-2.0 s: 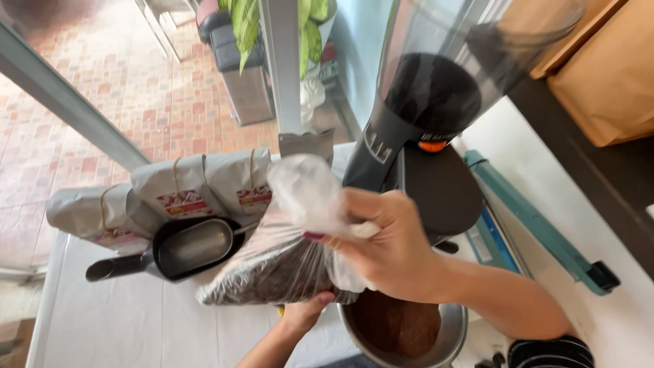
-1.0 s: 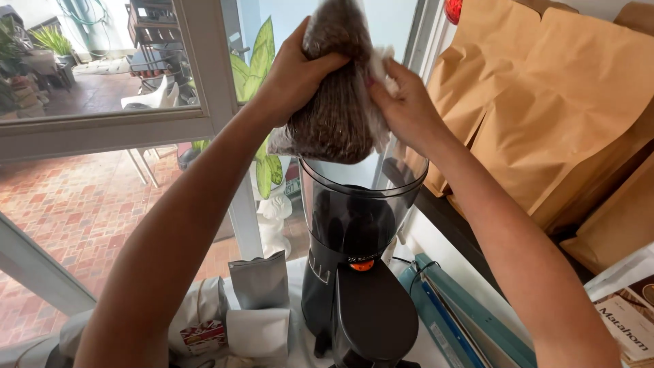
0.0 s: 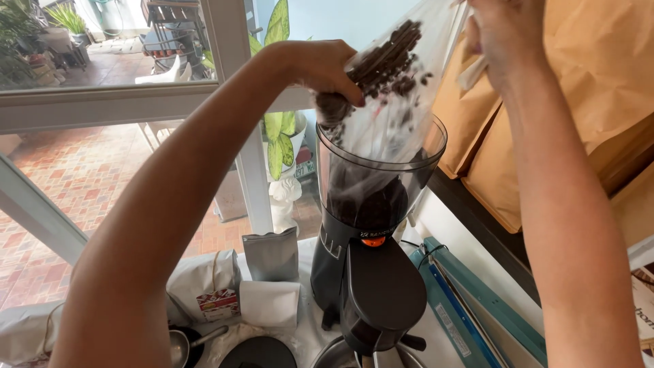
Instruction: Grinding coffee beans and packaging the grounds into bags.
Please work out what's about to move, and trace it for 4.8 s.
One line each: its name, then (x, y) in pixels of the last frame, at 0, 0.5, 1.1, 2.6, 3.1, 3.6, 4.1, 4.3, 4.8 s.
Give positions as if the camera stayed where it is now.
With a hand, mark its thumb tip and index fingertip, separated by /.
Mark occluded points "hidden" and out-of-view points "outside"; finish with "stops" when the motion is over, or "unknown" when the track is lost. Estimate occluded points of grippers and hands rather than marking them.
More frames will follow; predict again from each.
thin plastic coffee bean bag: (383, 97) (387, 108) (394, 111) (390, 216) outside outside outside outside outside
round black hopper lid: (257, 357) (257, 357) (257, 357) (257, 357) (257, 357) (257, 357) (260, 367) outside outside
small white plastic scrap: (471, 74) (507, 98) (499, 119) hidden hidden outside outside outside outside
left hand: (358, 106)/(368, 90) (351, 56)/(345, 67) (378, 75)/(380, 71) (346, 187)/(344, 191) outside outside outside outside outside
right hand: outside/(473, 8) (477, 17)/(483, 26) (441, 49)/(445, 35) unknown

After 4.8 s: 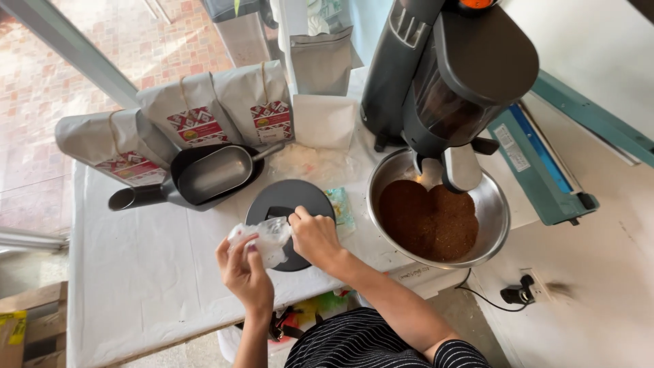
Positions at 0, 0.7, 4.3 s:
thin plastic coffee bean bag: (262, 241) (322, 200) (327, 211)
round black hopper lid: (290, 222) (526, 64) outside
small white plastic scrap: (367, 173) (613, 58) hidden
left hand: (251, 249)/(256, 236) (311, 202)/(319, 195) (313, 211)/(313, 195)
right hand: (302, 226)/(302, 232) (559, 45)/(563, 26) unknown

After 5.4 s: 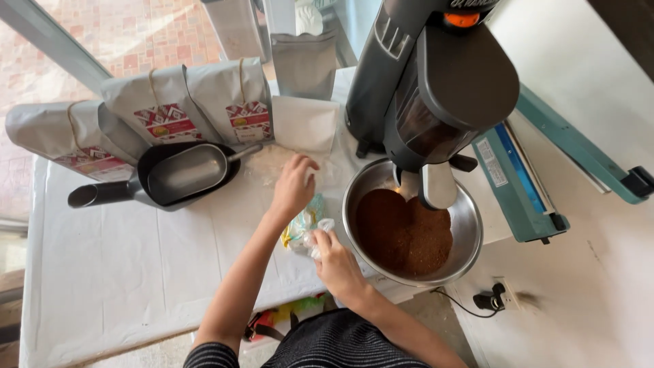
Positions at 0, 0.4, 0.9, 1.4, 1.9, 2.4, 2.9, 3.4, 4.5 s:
thin plastic coffee bean bag: (317, 235) (322, 234) (301, 179) (287, 177) (289, 174) (280, 174) (282, 165) hidden hidden
crumpled clear plastic bag: (284, 169) (287, 167) (286, 181) (276, 180) (280, 169) (274, 169) (267, 166) (268, 170) (278, 172)
black grinder dosing lever: (463, 163) (463, 163) (463, 163) (463, 163) (463, 163) (463, 163) (463, 163) (463, 163) (472, 131)
left hand: (312, 176)/(314, 167) (304, 166)/(307, 159) (292, 158)/(297, 158) (274, 151)/(284, 163) (255, 194)/(276, 153) (273, 201)/(273, 155) (274, 198)/(281, 156) (278, 199)/(299, 175) (389, 259)/(368, 241)
right hand: (318, 257)/(313, 236) (316, 255)/(313, 235) (300, 181)/(295, 179) (289, 170)/(291, 171) (288, 177)/(296, 170) (275, 183)/(279, 170) (272, 178)/(274, 168) (312, 215)/(306, 201) (474, 127)/(469, 122)

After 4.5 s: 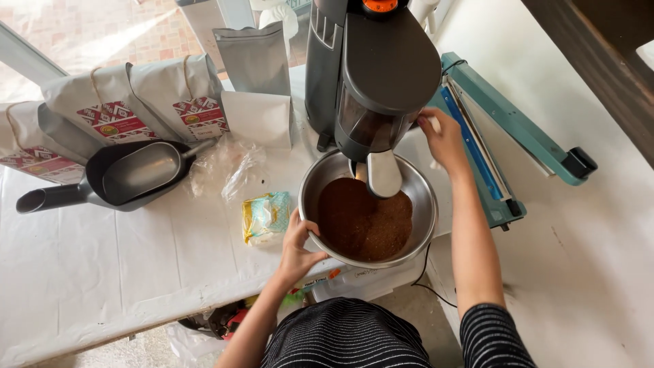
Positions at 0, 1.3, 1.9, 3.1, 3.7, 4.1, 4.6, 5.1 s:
small white plastic scrap: (434, 125) hidden hidden hidden hidden (433, 160) (439, 189) (443, 216)
black grinder dosing lever: (416, 122) hidden hidden hidden hidden (408, 153) stops
left hand: (338, 252)/(317, 235) (323, 227)/(310, 205) (323, 241)/(309, 192) (310, 215)/(306, 205) (307, 216)/(305, 203) (303, 215)/(302, 202) (303, 212)/(297, 188) (313, 230)/(309, 223)
right hand: (417, 118)/(412, 113) (414, 109)/(406, 105) (415, 117)/(412, 118) (418, 105)/(410, 104) (417, 113)/(410, 110) (417, 150)/(411, 146) (421, 195)/(424, 179) (426, 206)/(437, 198)

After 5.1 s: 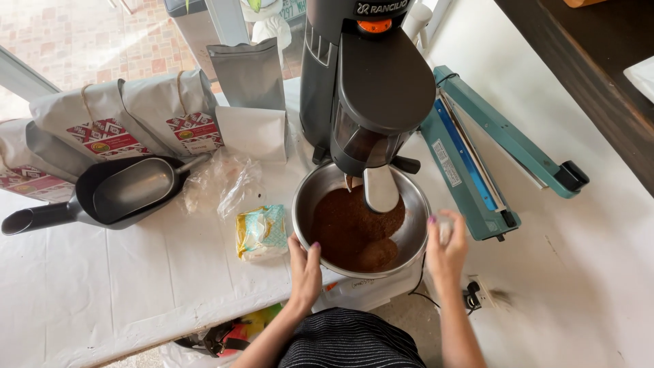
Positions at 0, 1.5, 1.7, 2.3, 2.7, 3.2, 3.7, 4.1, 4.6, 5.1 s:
steel bowl of coffee grounds: (361, 219) (355, 219) (355, 223) (355, 223) (352, 220) (352, 224) (353, 223) (353, 222) (350, 223) (347, 227)
small white plastic scrap: (445, 229) (434, 174) (433, 174) (431, 176) (429, 177) (427, 151) (435, 203) (433, 217) (432, 238) (426, 246)
left hand: (314, 245)/(310, 238) (291, 210)/(292, 214) (291, 209)/(291, 214) (300, 190)/(301, 192) (304, 178)/(304, 181) (306, 179)/(307, 181) (304, 179)/(304, 182) (297, 174)/(298, 179) (304, 252)/(282, 226) (299, 251)/(296, 247)
right hand: (427, 219)/(438, 210) (420, 161)/(414, 158) (419, 134)/(415, 122) (417, 141)/(413, 142) (413, 160)/(409, 159) (411, 138)/(407, 142) (417, 196)/(420, 193) (414, 213)/(414, 218) (416, 229)/(416, 237) (412, 234)/(412, 245)

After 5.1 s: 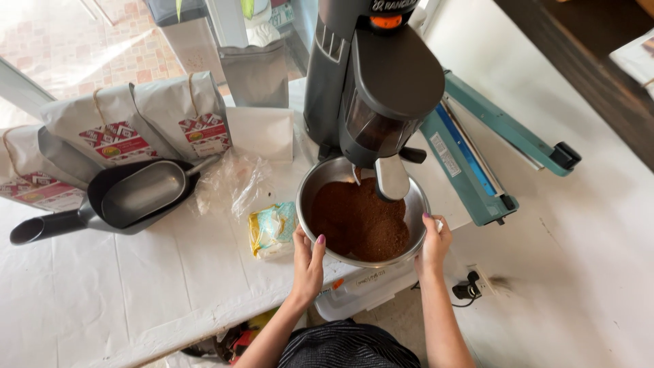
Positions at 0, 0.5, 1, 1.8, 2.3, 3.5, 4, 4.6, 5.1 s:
small white plastic scrap: (438, 225) (438, 225) (439, 222) (448, 212) (436, 158) (439, 163) (441, 164) (445, 202) (452, 207)
left hand: (320, 237)/(316, 234) (321, 237)/(311, 216) (323, 233)/(313, 220) (322, 225)/(307, 231) (316, 225)/(309, 230) (318, 225)/(309, 230) (318, 227)/(309, 232) (316, 227)/(313, 231) (331, 240)/(322, 237)
right hand: (425, 215)/(425, 226) (427, 215)/(429, 227) (424, 215)/(432, 228) (431, 203)/(434, 206) (422, 151)/(418, 144) (424, 150)/(420, 147) (425, 153)/(430, 144) (430, 191)/(432, 205) (440, 196)/(444, 205)

